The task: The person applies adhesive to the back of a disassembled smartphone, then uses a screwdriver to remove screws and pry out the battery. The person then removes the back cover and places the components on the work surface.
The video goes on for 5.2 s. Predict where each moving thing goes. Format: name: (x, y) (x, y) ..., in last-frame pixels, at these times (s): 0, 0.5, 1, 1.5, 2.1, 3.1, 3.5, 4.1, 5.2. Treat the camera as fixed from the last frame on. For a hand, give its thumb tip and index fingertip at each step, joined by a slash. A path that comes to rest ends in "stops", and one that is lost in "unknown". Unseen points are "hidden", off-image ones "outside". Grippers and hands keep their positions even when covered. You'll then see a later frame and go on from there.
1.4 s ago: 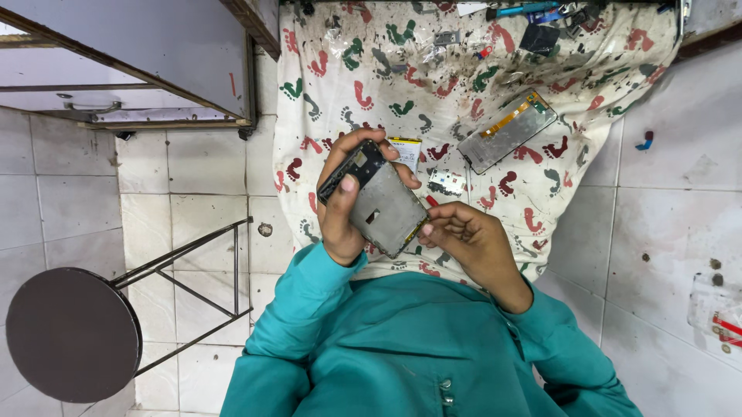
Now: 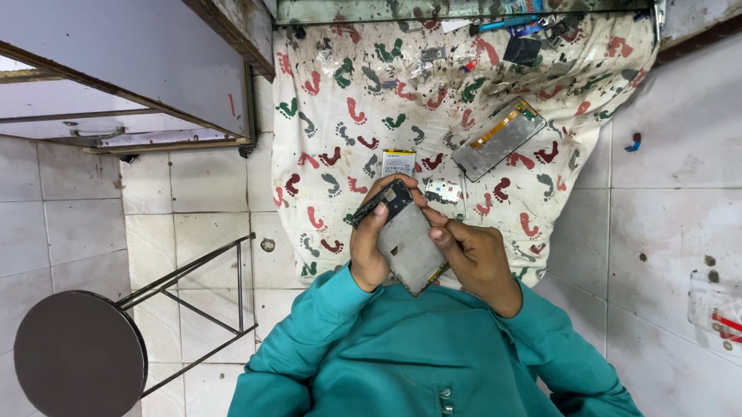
disassembled smartphone frame: (401, 236) (433, 261) (398, 237) (418, 250) (422, 257) (340, 220) (346, 225) (341, 241) (347, 242)
small red and yellow screwdriver: hidden (432, 210) (441, 220) hidden hidden (425, 219) stops
thin metal pry tool: hidden hidden hidden hidden hidden hidden (475, 268) (464, 301) (465, 301)
left hand: (380, 206)/(413, 182) (420, 229)/(440, 217) (368, 206)/(407, 183) (432, 252)/(438, 211) (439, 260)/(444, 218) (298, 173)/(348, 149) (292, 186)/(340, 146) (278, 228)/(326, 162) (294, 223)/(336, 168)
right hand: (433, 230)/(442, 245) (438, 210)/(463, 189) (438, 233)/(437, 205) (439, 236)/(449, 223) (441, 236)/(448, 221) (435, 238)/(442, 236) (464, 262)/(452, 251) (409, 282)/(405, 272) (414, 273)/(413, 265)

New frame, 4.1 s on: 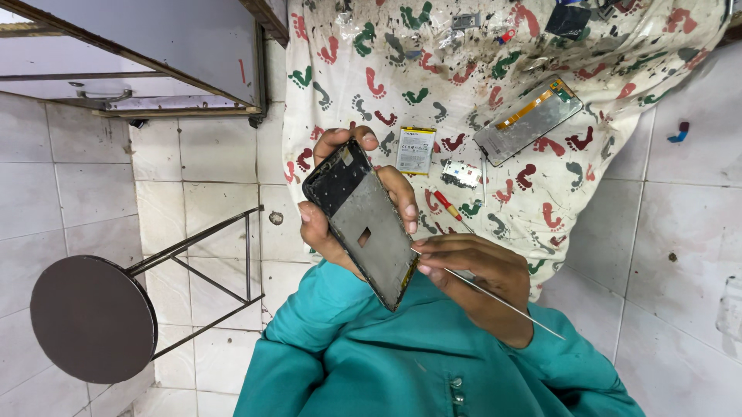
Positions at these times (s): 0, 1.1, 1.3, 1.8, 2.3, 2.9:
disassembled smartphone frame: (362, 224) (368, 225) (374, 226) (369, 230) (376, 236) (380, 239)
left hand: (296, 207)/(349, 137) (312, 202)/(359, 144) (321, 199)/(366, 142) (322, 210)/(361, 146) (325, 215)/(369, 147) (334, 224)/(372, 155)
right hand: (429, 270)/(425, 259) (433, 259)/(433, 252) (431, 258)/(432, 249) (435, 262)/(439, 253) (440, 264)/(448, 258) (436, 257)/(445, 256)

